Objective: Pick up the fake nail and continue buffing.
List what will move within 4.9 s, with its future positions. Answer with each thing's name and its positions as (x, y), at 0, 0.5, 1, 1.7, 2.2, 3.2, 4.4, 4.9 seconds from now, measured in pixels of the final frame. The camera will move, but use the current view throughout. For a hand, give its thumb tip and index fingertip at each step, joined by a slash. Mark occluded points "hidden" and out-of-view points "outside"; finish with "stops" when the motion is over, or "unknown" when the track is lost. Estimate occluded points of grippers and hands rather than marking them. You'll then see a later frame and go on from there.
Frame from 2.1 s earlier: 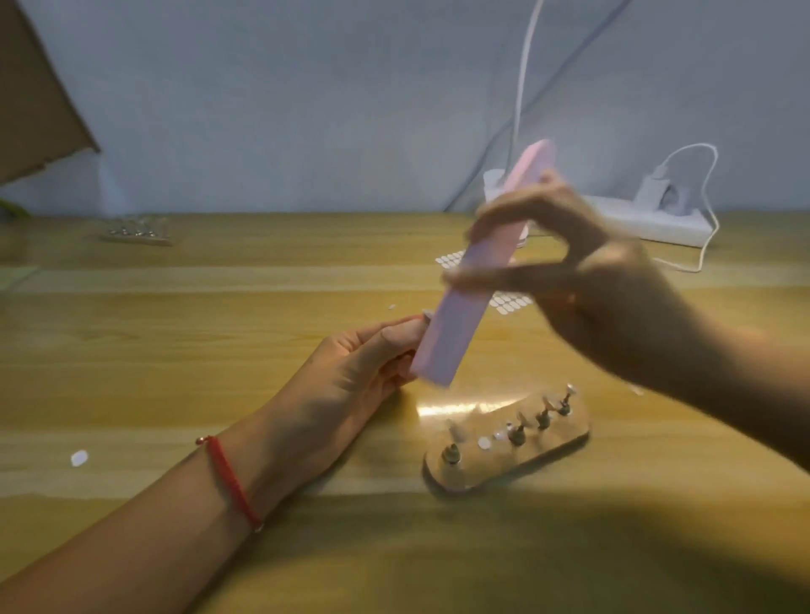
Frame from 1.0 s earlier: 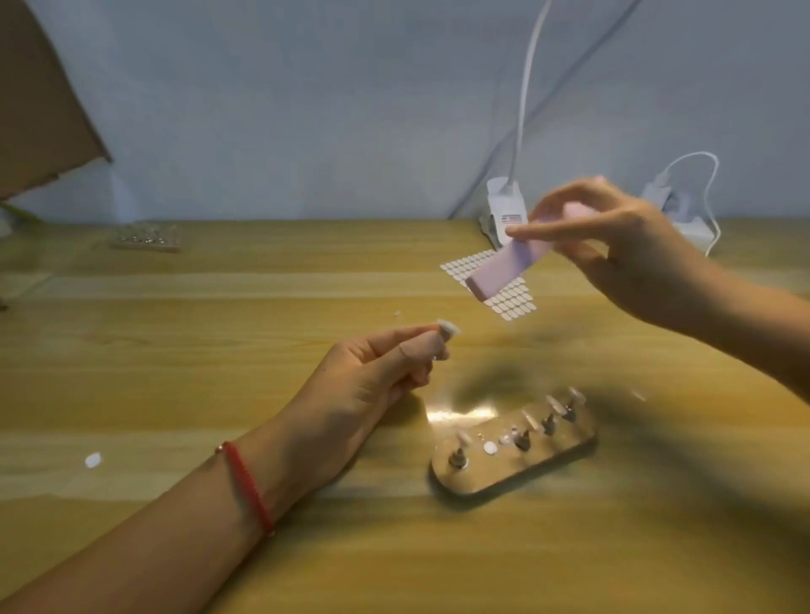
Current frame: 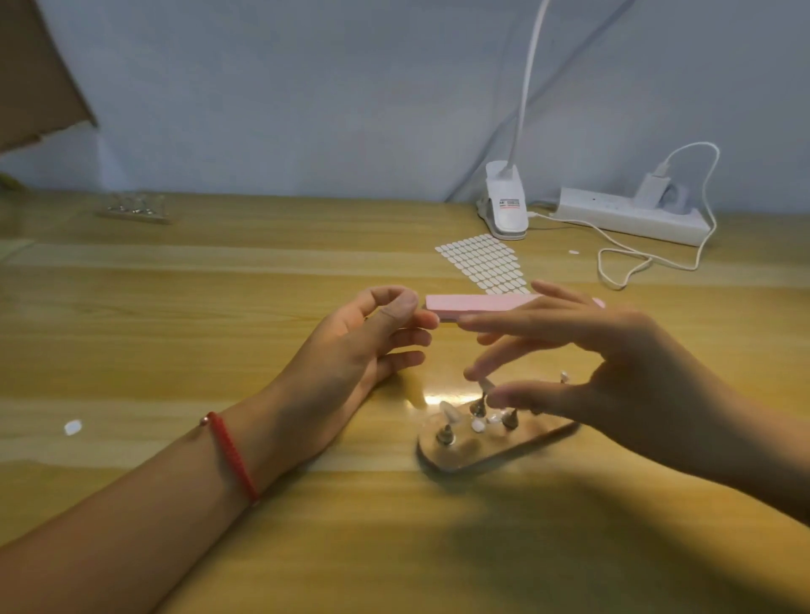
pink nail buffer: (513, 305) (513, 305) (513, 305) (513, 305) (477, 285) (498, 303) (504, 314) (463, 303)
fake nail on metal peg: (482, 396) (479, 413) stops
translucent fake nail: (518, 400) (518, 400) (514, 324) (444, 304) (428, 299) hidden hidden hidden
metal nail holder peg: (510, 419) (510, 419) (497, 340) (442, 321) (430, 311) hidden hidden hidden
left hand: (412, 299)/(425, 296) (413, 305)/(421, 296) (442, 346)/(460, 302) (449, 345)/(461, 309) (448, 329)/(451, 311) (428, 321)/(448, 311) (427, 311)/(448, 313) (431, 318)/(449, 320)
right hand: (490, 401)/(448, 311) (506, 429)/(458, 319) (493, 353)/(483, 233) (475, 286)/(464, 182) (513, 296)/(469, 258) (499, 317)/(457, 287) (500, 331)/(478, 297) (467, 320)/(444, 289)

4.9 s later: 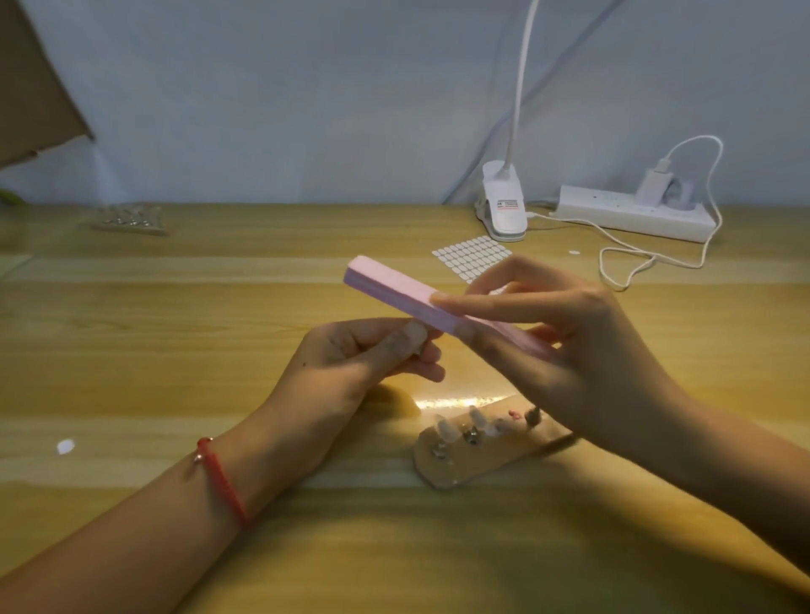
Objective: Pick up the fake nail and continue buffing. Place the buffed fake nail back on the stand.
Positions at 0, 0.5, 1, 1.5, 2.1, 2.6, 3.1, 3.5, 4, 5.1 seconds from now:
pink nail buffer: (453, 315) (604, 222) (516, 268) (433, 251) (434, 252) (443, 253) (537, 292) (529, 292) (513, 290) (513, 290)
translucent fake nail: hidden (417, 304) (401, 290) hidden hidden hidden (314, 262) (346, 245) (388, 223) (428, 319)
metal nail holder peg: hidden (418, 313) (401, 302) hidden hidden hidden (409, 307) (411, 312) (392, 289) (429, 326)
left hand: (422, 331)/(442, 331) (420, 313)/(438, 306) (394, 307)/(421, 294) (413, 331)/(432, 321) (417, 344)/(426, 319) (391, 334)/(423, 334) (409, 318)/(431, 312) (406, 314)/(431, 314) (389, 297)/(411, 285) (428, 336)/(442, 321)
right hand: (459, 333)/(435, 300) (621, 198)/(630, 137) (529, 287)/(497, 245) (452, 276)/(406, 277) (425, 286)/(388, 268) (460, 271)/(413, 261) (525, 307)/(492, 265) (332, 259)/(305, 241) (404, 232)/(394, 227) (452, 327)/(441, 311)

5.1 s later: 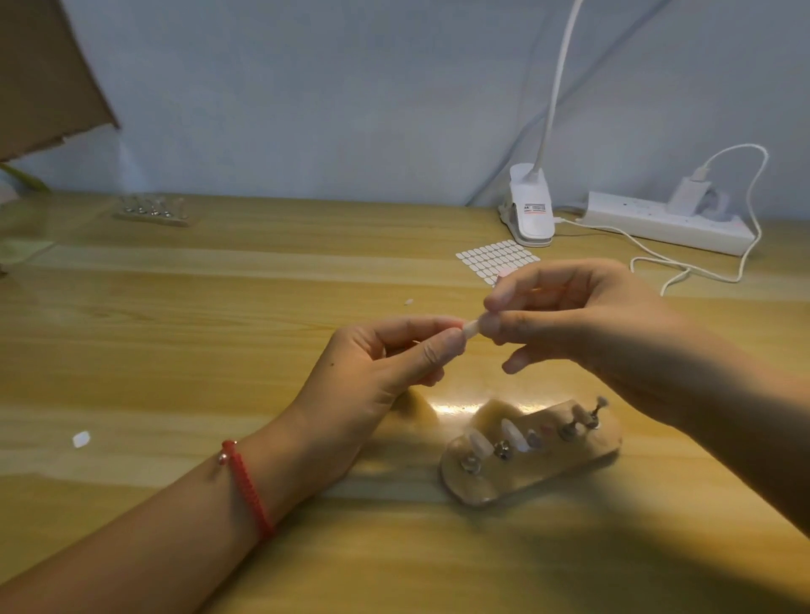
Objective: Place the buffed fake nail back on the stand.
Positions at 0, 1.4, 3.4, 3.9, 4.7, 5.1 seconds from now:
pink nail buffer: (509, 272) (509, 272) hidden hidden (498, 314) (501, 307)
right hand: (493, 335)/(480, 318) (473, 331)/(441, 253) unknown

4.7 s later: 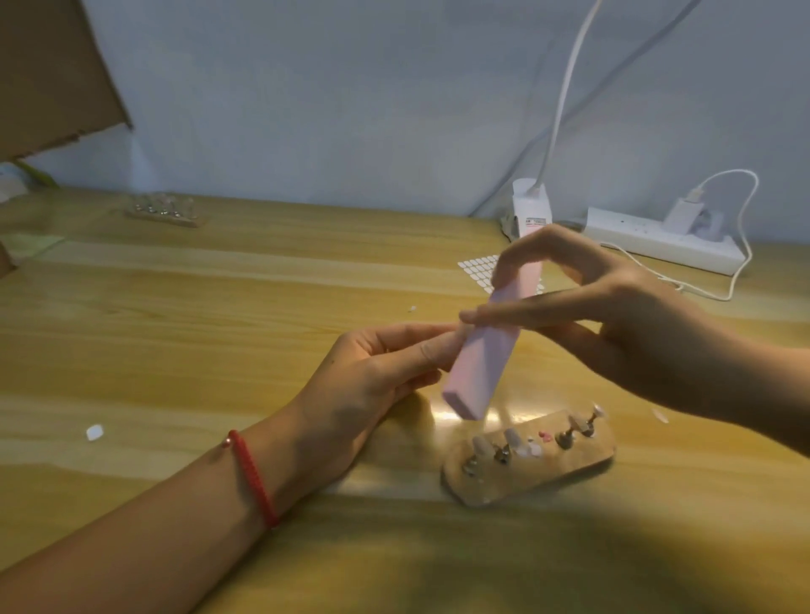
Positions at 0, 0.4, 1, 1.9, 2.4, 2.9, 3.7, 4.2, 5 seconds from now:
pink nail buffer: (502, 324) (506, 317) (480, 342) (467, 326) (546, 288) (527, 350) stops
translucent fake nail: hidden hidden hidden hidden (419, 407) (419, 407) (455, 329) (473, 338) (488, 358)
metal nail holder peg: hidden hidden hidden hidden (455, 320) (405, 282) (430, 300) hidden hidden
left hand: (473, 347)/(481, 326) (471, 355)/(482, 324) (460, 352)/(479, 328) (449, 352)/(466, 326) (453, 334)/(461, 317) (410, 303)/(421, 288) (427, 316)/(443, 305) (466, 345)/(482, 331) (475, 373)/(490, 360)
right hand: (521, 319)/(464, 308) (543, 329)/(498, 282) (506, 339)/(463, 318) (486, 328)/(451, 309) (563, 301)/(535, 260) (484, 355)/(455, 345) (463, 334)/(447, 329) (499, 347)/(483, 312) (501, 371)/(490, 342)

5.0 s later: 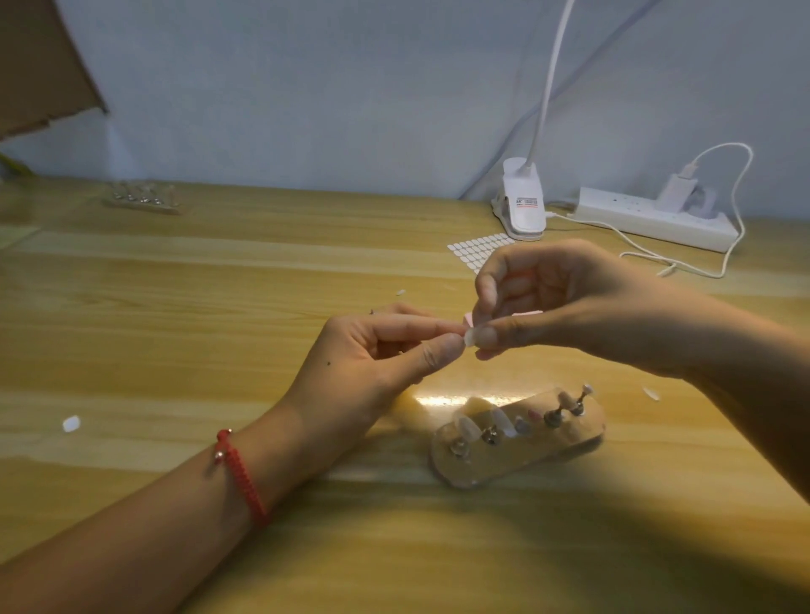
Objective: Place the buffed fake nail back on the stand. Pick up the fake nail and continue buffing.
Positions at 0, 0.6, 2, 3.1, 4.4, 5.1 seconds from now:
pink nail buffer: (529, 314) (529, 314) (529, 314) (529, 314) (549, 262) (497, 310)
translucent fake nail: (472, 337) (507, 351) (542, 384) (542, 412) stops
metal nail holder peg: hidden (499, 356) (527, 399) (527, 427) stops
fake nail on metal peg: (557, 413) (557, 413) hidden (565, 411) (460, 313) hidden
left hand: (460, 354)/(476, 340) (504, 361)/(511, 331) (446, 311)/(438, 301) (448, 338)/(438, 305) (464, 338)/(473, 309) (462, 331)/(475, 300)
right hand: (487, 350)/(476, 321) (474, 218)/(419, 293) (521, 419)/(468, 325) (559, 440)/(500, 365) (576, 277)/(531, 227) (513, 344)/(459, 282)

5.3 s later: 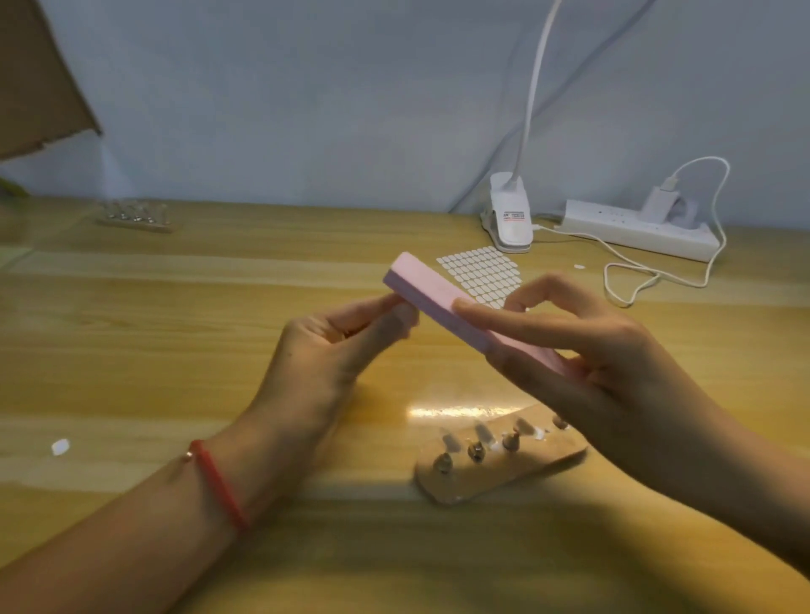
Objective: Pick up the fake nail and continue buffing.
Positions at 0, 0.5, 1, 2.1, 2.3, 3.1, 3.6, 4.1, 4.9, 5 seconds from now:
pink nail buffer: (483, 325) (480, 335) (461, 346) (494, 313) (500, 315) hidden hidden hidden hidden hidden
left hand: (425, 328)/(435, 295) (445, 348)/(456, 318) (454, 360)/(468, 342) (460, 345)/(474, 320) (457, 342)/(470, 316) unknown
right hand: (487, 356)/(439, 300) (492, 357)/(442, 303) (480, 367)/(429, 321) (483, 350)/(444, 299) (486, 353)/(448, 299) unknown

